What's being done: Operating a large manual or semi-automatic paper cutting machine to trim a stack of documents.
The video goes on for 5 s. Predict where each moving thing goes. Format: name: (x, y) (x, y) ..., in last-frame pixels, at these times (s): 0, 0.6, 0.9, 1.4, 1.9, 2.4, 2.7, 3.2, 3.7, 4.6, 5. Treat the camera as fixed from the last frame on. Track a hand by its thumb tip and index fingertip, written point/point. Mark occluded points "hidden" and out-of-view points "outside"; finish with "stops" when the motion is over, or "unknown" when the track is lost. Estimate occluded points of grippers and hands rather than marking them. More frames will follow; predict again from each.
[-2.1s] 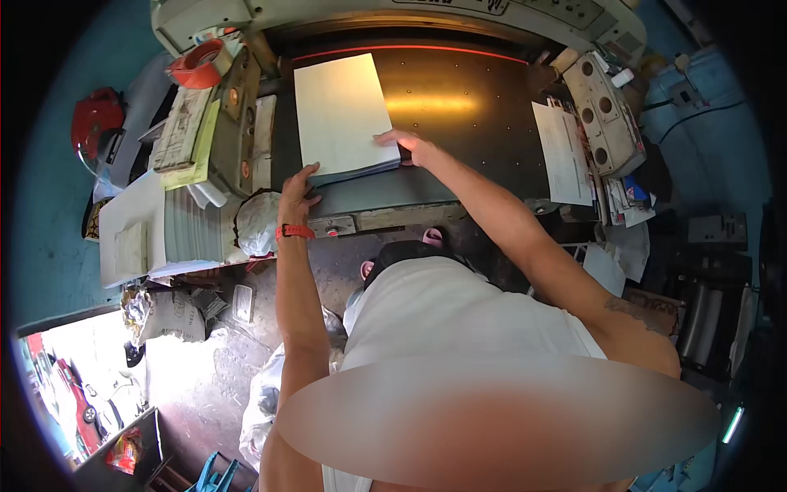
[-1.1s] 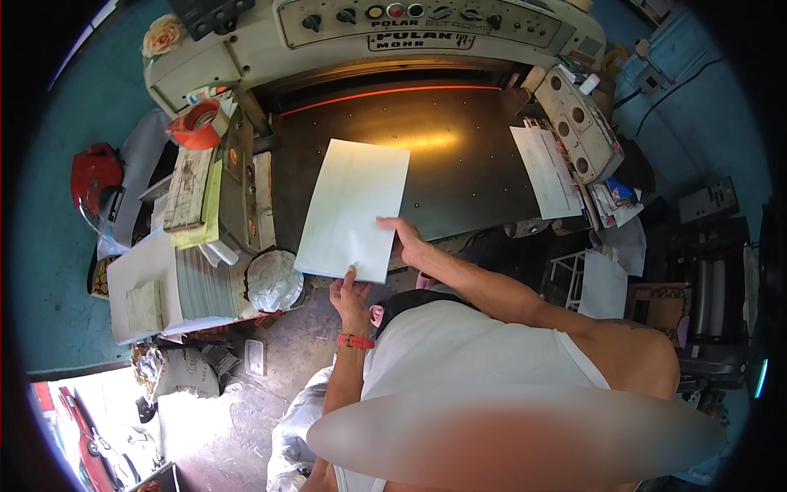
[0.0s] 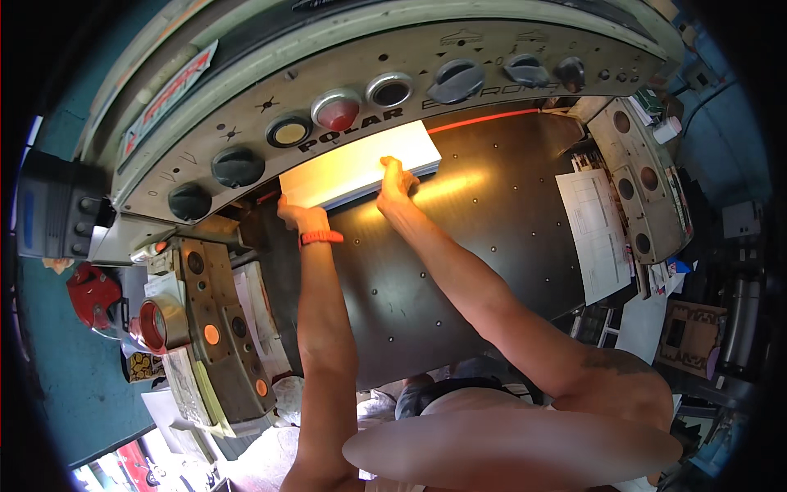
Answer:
stack of white paper: (357, 166) (357, 169) (355, 166) (357, 163) (356, 164) (356, 163) (356, 170) (360, 202) (345, 169) (326, 180) (347, 170)
left hand: (282, 189)/(292, 179) (283, 197)/(285, 199) (297, 192)/(280, 216) (300, 189)/(285, 211) (297, 186)/(283, 208) (301, 186)/(284, 201) (305, 197)/(290, 213) (327, 251)/(308, 265) (291, 186)/(273, 215) (303, 187)/(302, 199) (305, 183)/(309, 192)
right hand: (383, 155)/(391, 169) (386, 155)/(401, 174) (419, 148)/(425, 155) (422, 150)/(427, 151) (422, 152)/(422, 154) (423, 153)/(423, 156) (428, 156)/(427, 159) (449, 184)/(445, 184) (417, 149)/(414, 151) (394, 161)/(397, 159) (416, 153)/(416, 152)

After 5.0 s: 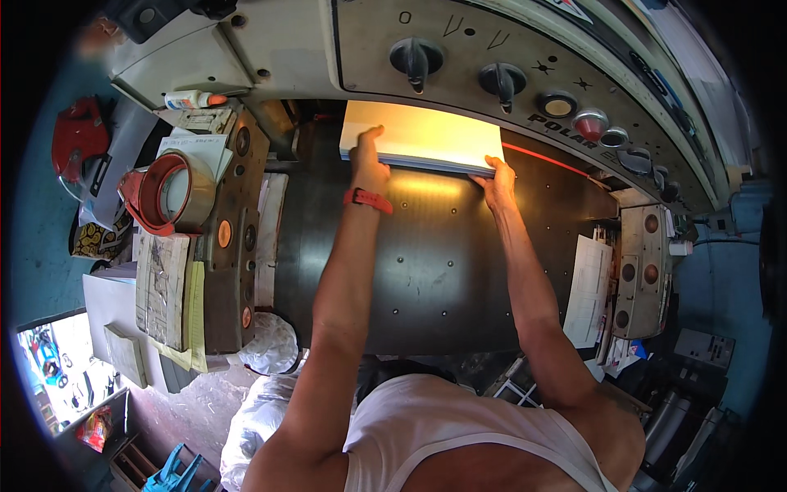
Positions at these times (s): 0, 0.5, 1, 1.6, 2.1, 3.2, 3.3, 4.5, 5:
stack of white paper: (422, 135) (403, 133) (472, 147) (473, 153) (487, 156) (472, 278) (471, 286) (502, 341) (505, 349)
left hand: (382, 125)/(372, 134) (345, 125)/(340, 124) (412, 147)/(400, 133) (412, 169)/(405, 167) (386, 162)/(358, 149) (375, 263)/(347, 237) (374, 277)/(342, 247) (484, 326)/(493, 306) (488, 327)/(493, 307)
right hand: (487, 155)/(484, 154) (459, 147)/(457, 145) (511, 161)/(506, 159) (465, 184)/(470, 183) (504, 186)/(524, 181) (497, 282)/(505, 269) (495, 292)/(504, 279) (491, 317)/(494, 305) (501, 311)/(507, 295)

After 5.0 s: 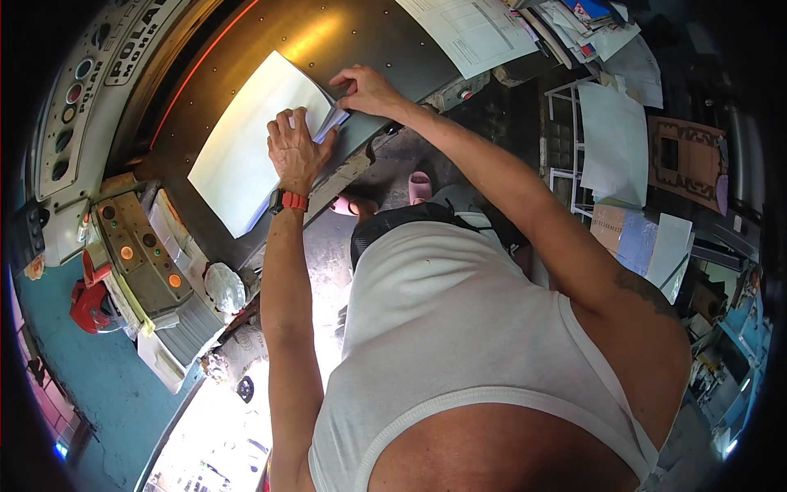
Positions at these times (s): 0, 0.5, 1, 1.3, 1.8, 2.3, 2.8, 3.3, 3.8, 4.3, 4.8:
stack of white paper: (259, 143) (243, 153) (229, 174) (222, 185) (212, 196) stops
sheaf of white paper: hidden (251, 138) (251, 144) (254, 144) (225, 134) outside outside outside (298, 11) (248, 129) (266, 138)
left hand: (331, 128)/(305, 111) (316, 119)/(301, 109) (310, 116)/(293, 108) (309, 115)/(289, 108) (347, 173)/(333, 155) (331, 142)/(311, 113) (325, 135)/(310, 114) (326, 136)/(312, 118) (197, 155)/(248, 122) (209, 198)/(210, 190) (228, 200)/(229, 195)
right hand: (337, 103)/(333, 87) (296, 69)/(313, 86) (283, 87)/(300, 84) (286, 89)/(291, 86) (241, 76)/(239, 68) unknown

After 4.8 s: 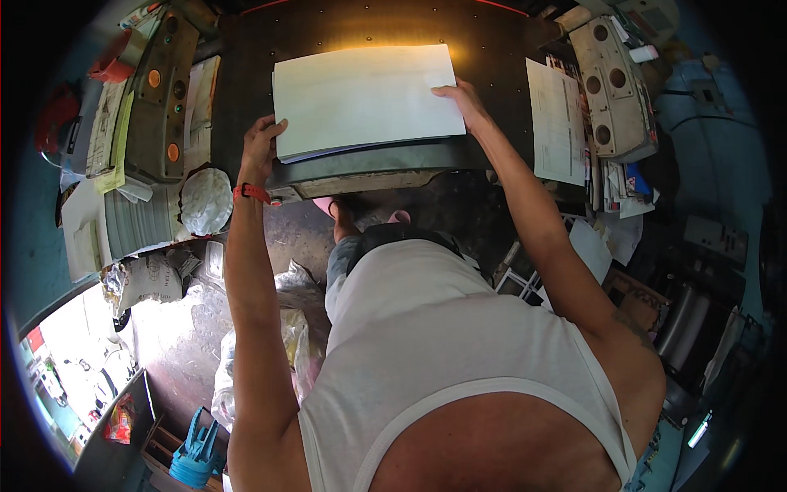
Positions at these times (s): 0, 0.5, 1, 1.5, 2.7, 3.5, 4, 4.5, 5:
stack of white paper: (363, 146) (363, 146) (363, 105) (362, 102) (391, 119) (392, 119) (362, 89) (339, 35) outside
left hand: (286, 120)/(284, 116) (283, 117)/(280, 114) (284, 120)/(281, 119) (282, 122)/(270, 117) (345, 180)/(349, 183) (332, 176)/(338, 176) (279, 115)/(283, 125) (270, 50)/(273, 60) (251, 24)/(254, 28)
right hand: (435, 90)/(430, 82) (430, 86)/(428, 81) (429, 86)/(431, 78) (422, 88)/(430, 77) (421, 179)/(415, 183) (466, 101)/(460, 102) (439, 103)/(432, 105) (413, 58)/(408, 65) outside/(393, 3)

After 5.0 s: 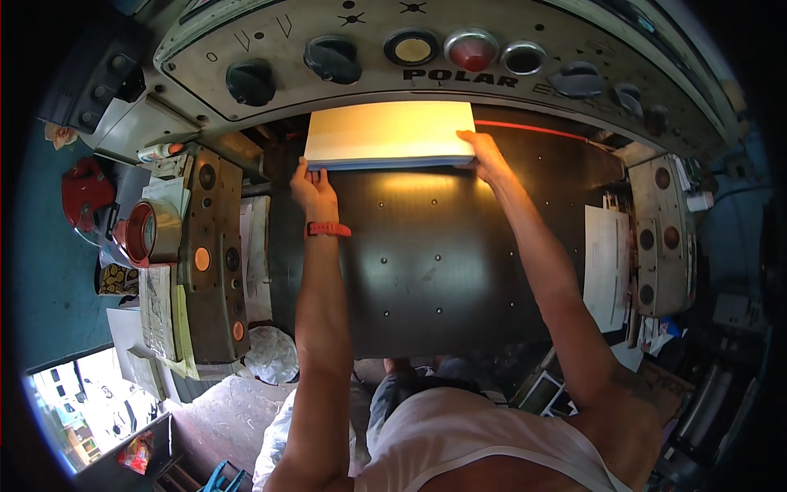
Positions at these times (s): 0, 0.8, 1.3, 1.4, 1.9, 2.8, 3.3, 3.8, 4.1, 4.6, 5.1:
stack of white paper: (390, 133) (361, 136) (375, 134) (370, 135) (366, 137) (407, 133) (422, 135) stops
printed form sheet: (607, 267) (607, 267) (607, 267) (607, 267) (607, 267) (607, 267) (599, 270) (542, 316) (481, 321) (443, 227) (441, 214)
left hand: (301, 158)/(305, 160) (311, 128)/(312, 143) (323, 128)/(327, 129) (314, 126)/(319, 124) (346, 123)/(343, 129) (389, 119)/(383, 126) (420, 150)/(392, 140) (412, 284)/(444, 291) (391, 272)/(429, 282) (369, 224)/(368, 217) (327, 144)/(308, 140)
right hand: (460, 130)/(454, 138) (432, 120)/(425, 125) (439, 130)/(438, 125) (432, 130)/(430, 127) (425, 131)/(427, 126) (500, 282)/(512, 268) (579, 323)/(572, 330) (520, 378)/(518, 376) (534, 367)/(538, 367) (529, 255)/(530, 260) (519, 235)/(519, 236)

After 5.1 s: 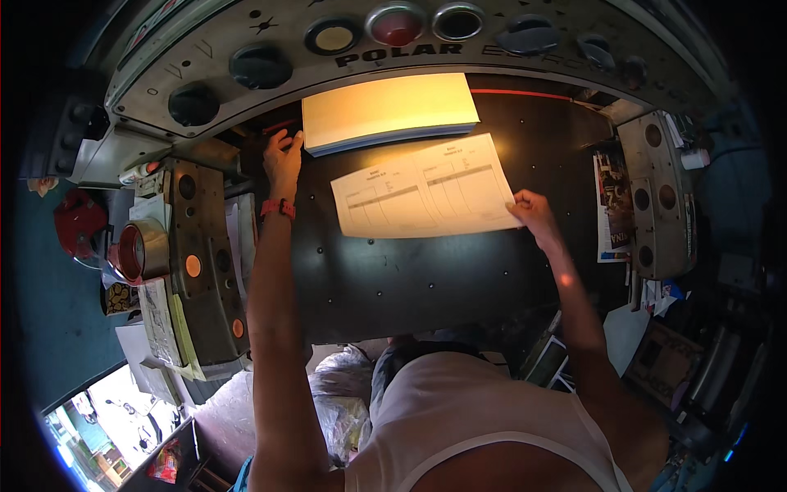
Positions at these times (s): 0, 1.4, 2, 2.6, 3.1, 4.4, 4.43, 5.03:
printed form sheet: (424, 188) (433, 213) (432, 207) (444, 243) (427, 275) (391, 109) stops
left hand: (302, 134)/(284, 132) (324, 145)/(306, 128) (375, 236)/(346, 228) (385, 279)/(368, 270) (374, 326)/(374, 321) (317, 148)/(288, 135) (319, 152)/(286, 135) (316, 148)/(301, 124)
right hand: (507, 202)/(507, 203) (457, 123)/(466, 109) (500, 207)/(522, 194) (502, 232)/(503, 226) (495, 268)/(491, 258) (468, 115)/(486, 99) (469, 121)/(491, 101) (467, 125)/(475, 102)

